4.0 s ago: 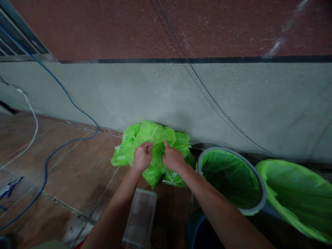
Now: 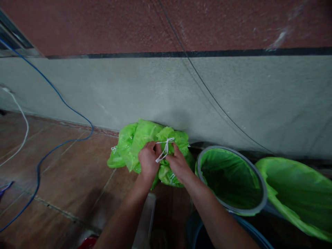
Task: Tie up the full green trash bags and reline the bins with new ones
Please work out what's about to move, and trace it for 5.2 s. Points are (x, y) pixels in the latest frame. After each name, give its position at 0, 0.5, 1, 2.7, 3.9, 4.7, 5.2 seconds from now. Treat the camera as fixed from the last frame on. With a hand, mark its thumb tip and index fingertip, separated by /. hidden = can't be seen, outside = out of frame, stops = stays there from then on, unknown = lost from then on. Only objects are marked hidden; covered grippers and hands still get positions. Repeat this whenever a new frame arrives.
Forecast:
full green trash bag with white drawstring: (151, 144) (151, 144) (149, 144) (149, 146) (152, 148) (156, 155) (156, 155)
left hand: (157, 144)/(158, 150) (163, 151)/(165, 150) (162, 151)/(164, 153) (166, 155)/(165, 154) (166, 130)/(166, 126) unknown
right hand: (164, 155)/(167, 141) (171, 145)/(173, 144) (169, 148)/(169, 146) unknown

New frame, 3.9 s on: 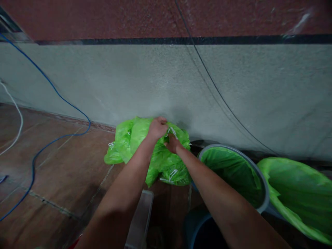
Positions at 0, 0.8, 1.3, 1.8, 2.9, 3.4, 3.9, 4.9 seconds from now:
full green trash bag with white drawstring: (150, 145) (157, 150) stops

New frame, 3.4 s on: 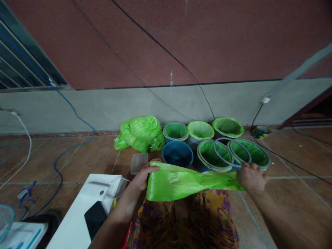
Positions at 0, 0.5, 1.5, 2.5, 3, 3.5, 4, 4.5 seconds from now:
roll of green trash bags: (155, 185) (154, 189) (159, 190) (156, 196) (158, 198) (158, 201) (162, 198) (162, 200)
empty green trash bag: (200, 182) (200, 183) (203, 176) (193, 180) (192, 182) (189, 188) (184, 185) (181, 188)
left hand: (157, 170)/(161, 162) (158, 172)/(163, 165) (164, 166)/(165, 170) (161, 169)/(161, 172) (169, 178)/(168, 177) (173, 184)/(174, 185) (171, 177)/(172, 180) (169, 177)/(170, 178)
right hand: (236, 164)/(237, 161) (168, 171)/(168, 173) (166, 167)/(167, 172) (166, 180)/(170, 182) (170, 183)/(171, 182) (174, 185)/(172, 181) (176, 175)/(174, 171) (173, 178)/(172, 180)

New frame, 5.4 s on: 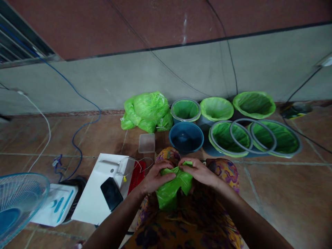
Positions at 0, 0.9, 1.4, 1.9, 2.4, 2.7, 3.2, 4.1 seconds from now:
empty green trash bag: (183, 181) (184, 179) (183, 181) (179, 176) (181, 175) (188, 176) (193, 177) (200, 176)
left hand: (175, 176)/(175, 172) (171, 166)/(172, 173) (176, 169)/(177, 172) (174, 168)/(175, 171) (167, 165)/(169, 168) stops
right hand: (180, 168)/(179, 169) (183, 167)/(177, 164) (179, 167)/(174, 165) (177, 163)/(177, 166) (178, 178)/(177, 174) (184, 174)/(187, 174) (191, 175)/(192, 177) (199, 177)/(198, 176)

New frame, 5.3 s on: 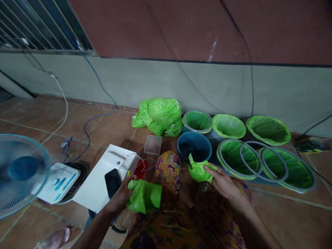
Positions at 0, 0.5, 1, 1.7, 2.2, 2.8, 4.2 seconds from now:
roll of green trash bags: (145, 195) (140, 202) (130, 214) stops
empty green trash bag: (201, 171) (195, 176) (198, 163) (201, 166) (203, 169) (247, 194) (214, 149)
right hand: (206, 167)/(204, 164) (196, 169)/(196, 168) (205, 158)/(202, 155) (256, 148)/(249, 148) (229, 153)/(225, 159) (254, 176)/(232, 161) (228, 159)/(232, 146)

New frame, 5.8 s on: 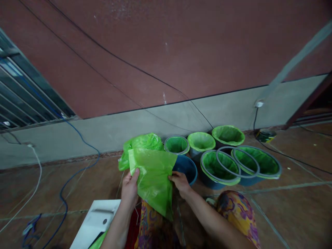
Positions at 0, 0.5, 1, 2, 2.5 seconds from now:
empty green trash bag: (154, 178) (157, 173) (157, 168) (171, 177) (172, 189)
left hand: (141, 170)/(142, 168) (130, 168)/(130, 166) (125, 155)/(124, 157) (167, 159)/(164, 160) (175, 174)/(172, 177)
right hand: (167, 177)/(168, 175) (193, 163)/(195, 163) (198, 157)/(196, 157) (172, 172)/(173, 178) (176, 171)/(179, 173)

